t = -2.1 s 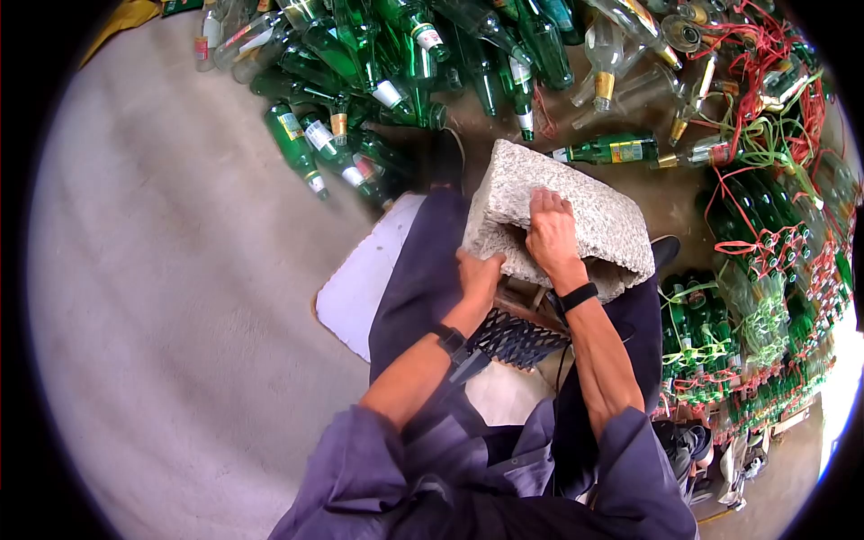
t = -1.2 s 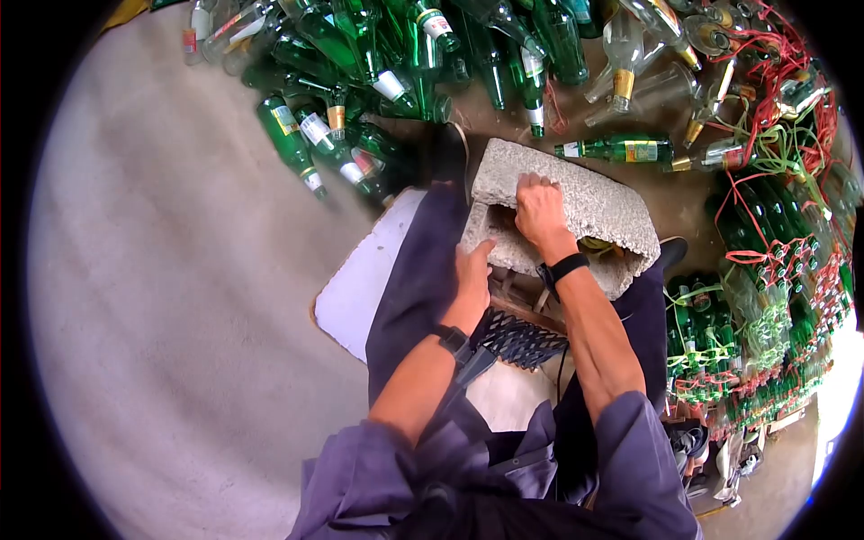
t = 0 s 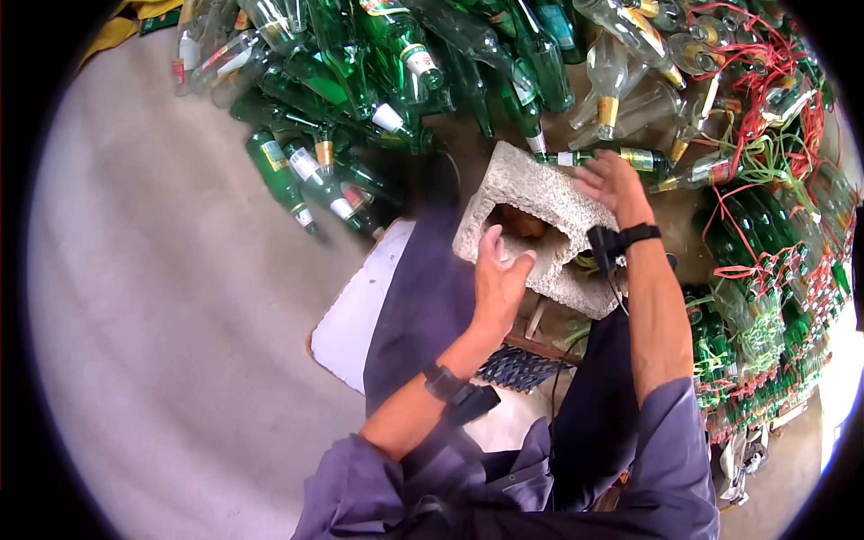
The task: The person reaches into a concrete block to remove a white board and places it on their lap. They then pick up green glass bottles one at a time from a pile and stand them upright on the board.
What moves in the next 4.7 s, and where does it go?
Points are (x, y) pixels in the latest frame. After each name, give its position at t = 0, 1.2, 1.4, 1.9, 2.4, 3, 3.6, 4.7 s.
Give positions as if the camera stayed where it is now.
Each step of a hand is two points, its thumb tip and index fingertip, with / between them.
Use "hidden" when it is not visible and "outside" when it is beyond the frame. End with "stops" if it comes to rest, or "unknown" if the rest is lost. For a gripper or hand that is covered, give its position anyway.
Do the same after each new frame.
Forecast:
green bottle with yellow-edged label: (618, 159) (664, 175) (694, 178) (700, 151) (679, 139) stops
green bottle with white neck label: (524, 108) (524, 108) (524, 108) (524, 108) (524, 108) (523, 112) (526, 118) (644, 205)
left hand: (528, 252)/(495, 224) (576, 255)/(571, 237) (578, 252)/(580, 237) (581, 250)/(582, 241) (566, 239)/(571, 234) (553, 233)/(560, 226) (555, 232)/(566, 228) (561, 225)/(572, 224)
right hand: (601, 151)/(595, 147) (665, 160)/(665, 169) (694, 163)/(694, 175) (700, 141)/(711, 163) (582, 171)/(583, 166) (533, 148)/(544, 146) (550, 174)/(556, 169) (679, 274)/(680, 277)

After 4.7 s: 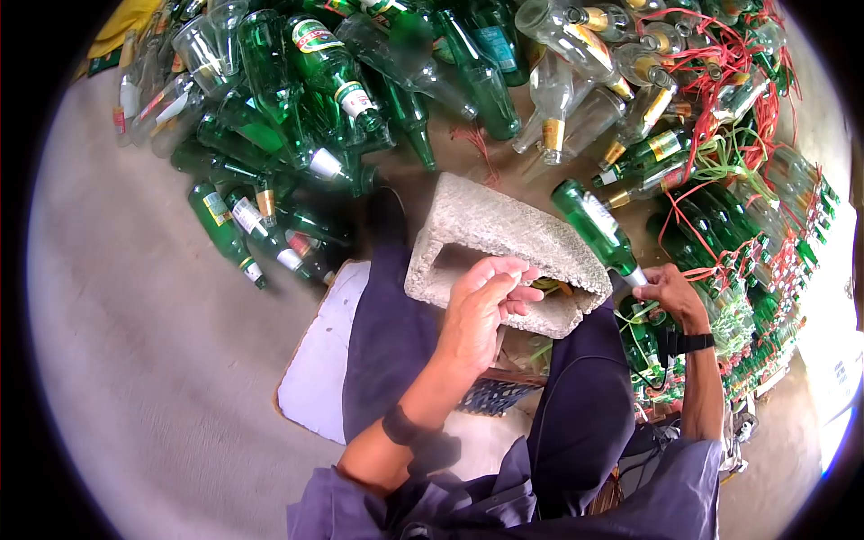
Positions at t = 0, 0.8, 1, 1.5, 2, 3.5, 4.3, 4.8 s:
green bottle with white neck label: (598, 232) (649, 155) (635, 148) (621, 137) stops
plain green bottle: (269, 73) (269, 73) (269, 73) (269, 73) (269, 73) (249, 78) outside outside
left hand: (513, 271)/(525, 266) (511, 266)/(522, 261) (508, 267)/(520, 262) (493, 262)/(509, 256) (458, 254)/(477, 250) (343, 230)/(362, 226) (384, 224)/(403, 221) (412, 220)/(430, 219)
right hand: (639, 290)/(640, 292) (636, 194)/(628, 189) (617, 176)/(610, 174) (585, 204)/(578, 210) (458, 134)/(462, 121) (263, 138)/(282, 150) (353, 56)/(353, 65) outside

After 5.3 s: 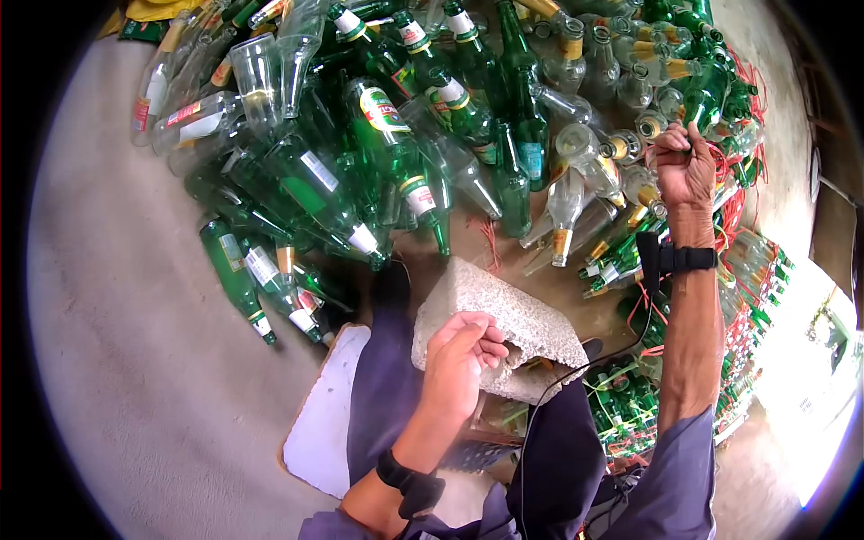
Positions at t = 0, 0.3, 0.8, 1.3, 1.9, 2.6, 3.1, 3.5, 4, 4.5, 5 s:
plain green bottle: (703, 92) (692, 94) (672, 118) stops
green bottle with red and white logo: (394, 148) (394, 148) (394, 148) (390, 144) (402, 137) (724, 146) (710, 121) stops
dull green unlabelled bottle: (512, 186) (512, 186) (512, 186) (512, 186) (512, 186) (512, 186) (512, 186) (512, 186) (512, 186) (505, 208) (522, 251)
left hand: (478, 319)/(490, 319) (477, 318)/(489, 318) (463, 316)/(477, 315) (453, 319)/(468, 319) (467, 320)/(478, 319) (501, 322)/(512, 322) (497, 318)/(510, 318) (480, 311)/(496, 312) (472, 314)/(489, 312) (477, 315)/(495, 315) (493, 319)/(508, 320)
right hand: (692, 121)/(686, 129) (683, 124)/(673, 129) (636, 165)/(624, 161) (395, 201)/(407, 214) (450, 207)/(456, 224) (719, 195)/(708, 185) (698, 151)/(687, 151) (576, 211)/(566, 203) (497, 146)/(524, 124) (502, 176)/(520, 168) (535, 276)/(553, 278)

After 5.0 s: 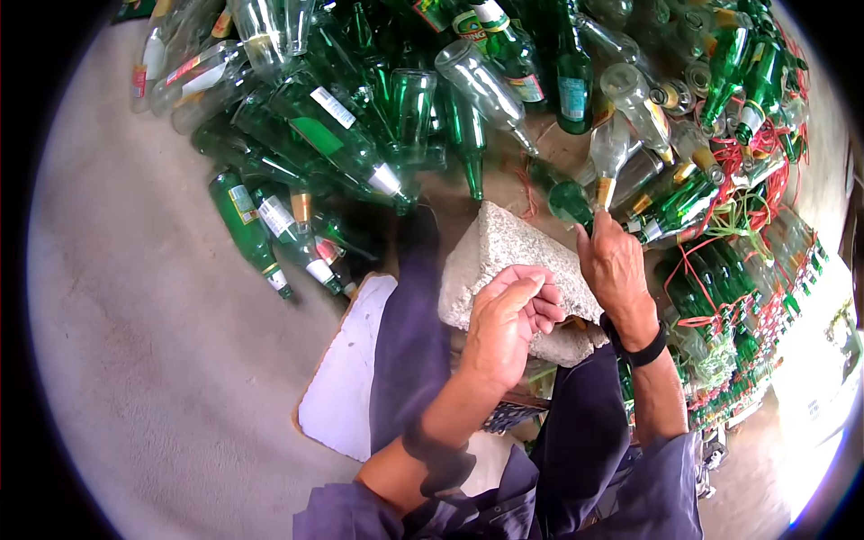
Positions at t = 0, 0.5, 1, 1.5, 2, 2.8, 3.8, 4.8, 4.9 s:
dull green unlabelled bottle: (564, 197) (613, 263) (734, 257) (721, 199) (692, 197) (678, 199) (678, 199) hidden hidden
clear glass bottle: (483, 89) (483, 89) (483, 89) (483, 89) (483, 89) (484, 89) (507, 140) (703, 60) (700, 60)
right hand: (580, 227)/(599, 231) (645, 296)/(653, 288) (770, 308)/(758, 319) (723, 243)/(716, 239) (678, 210)/(673, 207) (517, 146)/(529, 126) (539, 221)/(551, 213) (652, 73)/(651, 77) (647, 71)/(645, 75)

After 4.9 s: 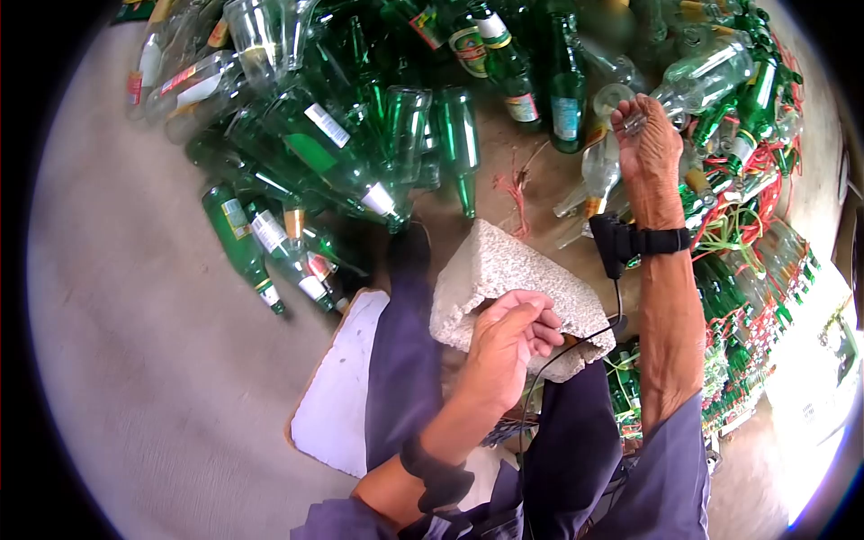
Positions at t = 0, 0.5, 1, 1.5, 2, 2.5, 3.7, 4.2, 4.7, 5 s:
hollow concrete block: (518, 300) (518, 300) (518, 300) (518, 300) (518, 300) (518, 300) (518, 300) (507, 290) (517, 293) (535, 276)
clear glass bottle: (697, 81) (672, 80) stops
plain green bottle: (459, 142) (459, 142) (459, 142) (459, 142) (463, 140) (462, 146) (493, 208) (600, 230) (566, 221) (583, 211)
left hand: (534, 298)/(546, 300) (524, 295)/(538, 296) (508, 288)/(524, 292) unknown
right hand: (644, 92)/(641, 96) (554, 136)/(545, 139) (460, 163)/(476, 164) (463, 143)/(478, 159) (454, 178)/(481, 170) (455, 183)/(477, 178) (508, 260)/(484, 267) (466, 308)/(480, 301) (454, 299)/(466, 302) (474, 261)/(484, 251)

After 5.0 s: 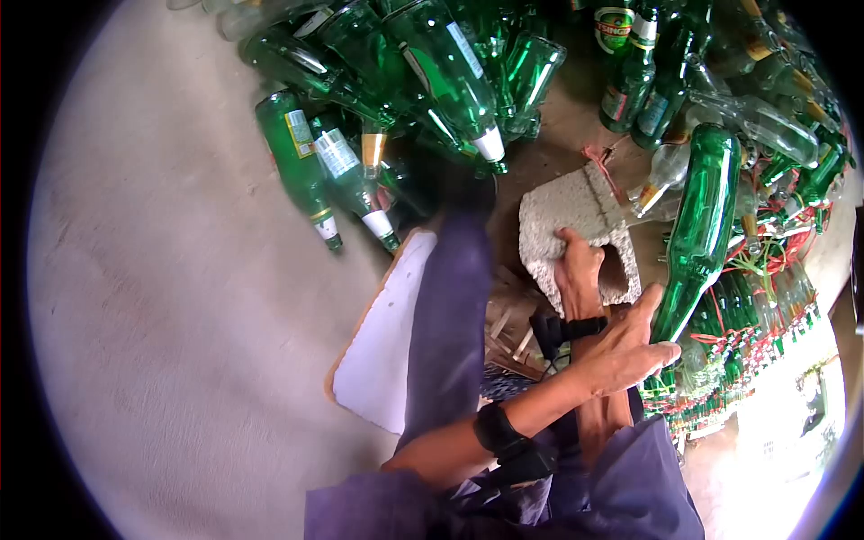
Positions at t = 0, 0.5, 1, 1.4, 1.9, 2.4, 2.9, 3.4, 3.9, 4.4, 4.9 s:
hollow concrete block: (578, 246) (599, 242) (601, 258) (600, 256) (598, 252) (595, 251) (601, 254) (590, 242) (580, 231) (584, 232) (607, 265)
plain green bottle: (702, 223) (707, 249) (723, 302) (713, 294) (711, 287) (712, 291) (714, 270) (698, 240) (703, 217) (708, 236) (687, 317)
left hand: (665, 346)/(661, 297) (669, 354)/(669, 310) (670, 378)/(675, 340) (659, 368)/(669, 340) (670, 370)/(662, 324) (666, 366)/(665, 331) (660, 363)/(665, 320) (659, 352)/(650, 303) (664, 342)/(651, 280) (666, 340)/(666, 292) (665, 388)/(654, 341)
right hand: (560, 227)/(567, 218) (582, 214)/(587, 207) (667, 335)/(655, 313) (663, 318)/(651, 301) (659, 308)/(649, 292) (660, 306)/(651, 289) (638, 311)/(632, 288) (592, 190)/(587, 195) (572, 197)/(574, 201) (577, 226)/(564, 230) (684, 338)/(664, 333)

